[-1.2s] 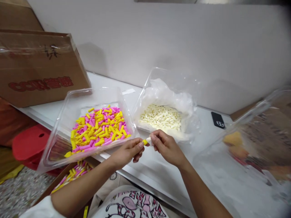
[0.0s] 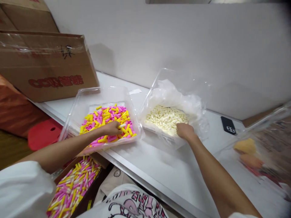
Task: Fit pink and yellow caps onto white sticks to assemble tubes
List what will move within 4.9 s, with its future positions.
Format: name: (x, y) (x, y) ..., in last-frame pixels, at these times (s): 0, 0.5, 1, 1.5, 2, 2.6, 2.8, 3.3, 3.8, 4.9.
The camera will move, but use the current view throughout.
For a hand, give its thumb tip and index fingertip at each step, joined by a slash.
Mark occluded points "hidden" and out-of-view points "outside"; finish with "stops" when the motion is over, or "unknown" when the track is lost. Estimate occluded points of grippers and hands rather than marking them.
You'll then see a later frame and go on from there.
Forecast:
yellow tube with white tip: (121, 126) (130, 127) (141, 139) (146, 157) (114, 128) (114, 131) (111, 116) (131, 128) (137, 132) hidden
yellow tube with white tip: hidden (142, 131) (150, 138) (150, 144) hidden hidden hidden (134, 126) hidden hidden
pink tube with white tip: hidden hidden hidden hidden hidden hidden hidden (144, 134) (150, 133) hidden
left hand: (124, 134)/(119, 132) (143, 130)/(143, 131) (156, 143)/(152, 144) (151, 149)/(147, 154) (114, 131)/(110, 131) (112, 136)/(109, 135) (118, 124)/(113, 124) (144, 129)/(140, 132) (151, 130)/(146, 135) unknown
right hand: (179, 131)/(177, 130) (166, 127)/(162, 129) (163, 138)/(161, 139) (156, 141)/(155, 144) (176, 123)/(177, 126) (176, 128)/(176, 128) (175, 127)/(174, 125) (173, 123)/(174, 122) (159, 135)/(160, 132) (170, 124)/(171, 127)

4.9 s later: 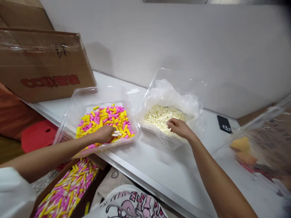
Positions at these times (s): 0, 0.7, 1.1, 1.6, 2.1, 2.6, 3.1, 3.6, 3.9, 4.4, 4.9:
yellow tube with white tip: hidden (127, 127) (139, 135) (143, 145) (146, 152) (148, 153) (145, 152) (148, 157) (146, 158) (150, 160) (153, 194)
pink tube with white tip: hidden (135, 124) (148, 132) (154, 144) (158, 153) (160, 157) (158, 155) (162, 164) (159, 164) (167, 168) (177, 202)
pink tube with white tip: hidden (143, 130) (154, 140) (160, 148) (163, 159) (165, 160) (165, 158) (169, 167) (166, 166) (165, 173) (169, 181)
right hand: (168, 123)/(169, 126) (165, 123)/(163, 126) (164, 148)/(162, 146) (167, 151)/(165, 150) (192, 163)/(187, 159) (212, 171)/(208, 168) (199, 166)/(198, 161) (176, 171)/(174, 169) (174, 167)/(171, 174) (175, 178)/(172, 172) (175, 188)/(178, 188)

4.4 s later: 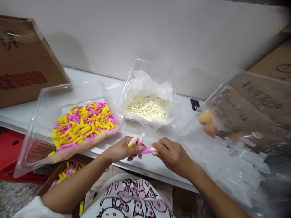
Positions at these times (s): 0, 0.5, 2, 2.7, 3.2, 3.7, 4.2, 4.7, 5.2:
yellow tube with white tip: (132, 143) (136, 170) (137, 148) (140, 161) (137, 138) (130, 142) (133, 145) (142, 162) (136, 139)
yellow tube with white tip: hidden (141, 166) hidden hidden hidden (136, 140) (144, 145) (148, 151) (138, 134)
pink tube with white tip: (140, 141) (147, 164) (148, 147) (146, 152) (138, 134) (130, 125) stops
pink tube with white tip: (146, 151) (150, 156) hidden hidden hidden hidden hidden hidden hidden
left hand: (147, 149)/(144, 154) (137, 163)/(142, 162) (149, 150)/(147, 157) (138, 154)/(140, 155) (133, 137)/(138, 130) (138, 142)/(138, 144) (147, 148)/(146, 154) (144, 154)/(143, 154) (133, 139)/(137, 132)
right hand: (155, 153)/(153, 149) (154, 159)/(158, 159) (159, 139)/(163, 136) (148, 145)/(154, 160) (196, 145)/(195, 144) (191, 140)/(191, 142) (160, 145)/(158, 141) (153, 144)/(157, 157) (192, 146)/(192, 146)

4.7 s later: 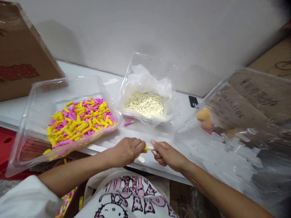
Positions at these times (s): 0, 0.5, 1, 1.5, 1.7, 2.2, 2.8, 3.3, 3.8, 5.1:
yellow tube with white tip: (140, 159) (134, 135) (135, 136) (145, 142) (144, 142) (144, 147) (140, 145) (129, 125) stops
yellow tube with white tip: (147, 148) (137, 131) (133, 122) stops
left hand: (143, 151)/(142, 150) (131, 136)/(135, 129) (139, 139)/(138, 139) (148, 145)/(147, 149) (145, 145)/(146, 151) (144, 152)/(139, 152) (140, 146)/(137, 146) (132, 138)/(134, 130) (79, 125)/(75, 128) (124, 133)/(122, 139)
right hand: (151, 141)/(156, 154) (190, 142)/(189, 142) (196, 138)/(195, 138) (162, 135)/(161, 131) (158, 136)/(158, 132) (148, 144)/(153, 154) (143, 141)/(147, 149) (149, 112)/(148, 110) (148, 115)/(150, 116) (129, 128)/(128, 131)

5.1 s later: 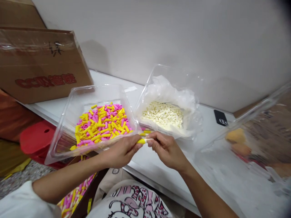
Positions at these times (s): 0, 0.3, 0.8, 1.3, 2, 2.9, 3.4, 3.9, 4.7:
yellow tube with white tip: (142, 141) (143, 141) (115, 113) (110, 111) (125, 139) (141, 141) (145, 150) (115, 122) (112, 107)
pink tube with white tip: hidden hidden hidden hidden (130, 140) (149, 142) (148, 145) (121, 121) (115, 109)
left hand: (142, 145)/(139, 150) (142, 144)/(142, 148) (115, 116)/(113, 115) (109, 114)/(109, 112) (134, 143)/(129, 148) (151, 144)/(151, 146) (145, 152)/(148, 151) (127, 123)/(121, 128) (117, 110)/(112, 112)
right hand: (148, 141)/(146, 143) (148, 140)/(146, 142) (174, 122)/(173, 119) (171, 126)/(173, 125) (175, 125)/(174, 124) (157, 136)/(155, 138) (153, 143)/(153, 148) (173, 122)/(173, 121) (175, 123)/(175, 125)

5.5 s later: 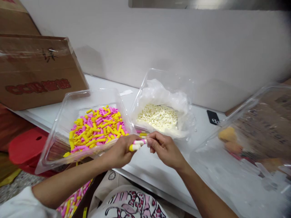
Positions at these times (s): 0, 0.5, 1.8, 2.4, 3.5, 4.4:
yellow tube with white tip: (134, 148) (115, 121) (127, 130) (137, 141) (145, 153) (141, 155)
pink tube with white tip: (138, 143) (118, 119) (132, 129) (143, 141) (150, 152) (147, 154)
pink tube with white tip: (144, 142) hidden (137, 130) (148, 140) (155, 152) (152, 155)
pink tube with white tip: hidden hidden (145, 139) (153, 143) (160, 153) (159, 160)
left hand: (140, 147)/(142, 148) (122, 123)/(119, 126) (145, 133)/(142, 134) (154, 146)/(150, 148) (161, 159)/(154, 165) (158, 163)/(149, 165)
right hand: (148, 140)/(146, 143) (165, 122)/(165, 124) (149, 137)/(147, 135) (161, 140)/(158, 142) (204, 162)/(199, 159) (171, 162)/(166, 159)

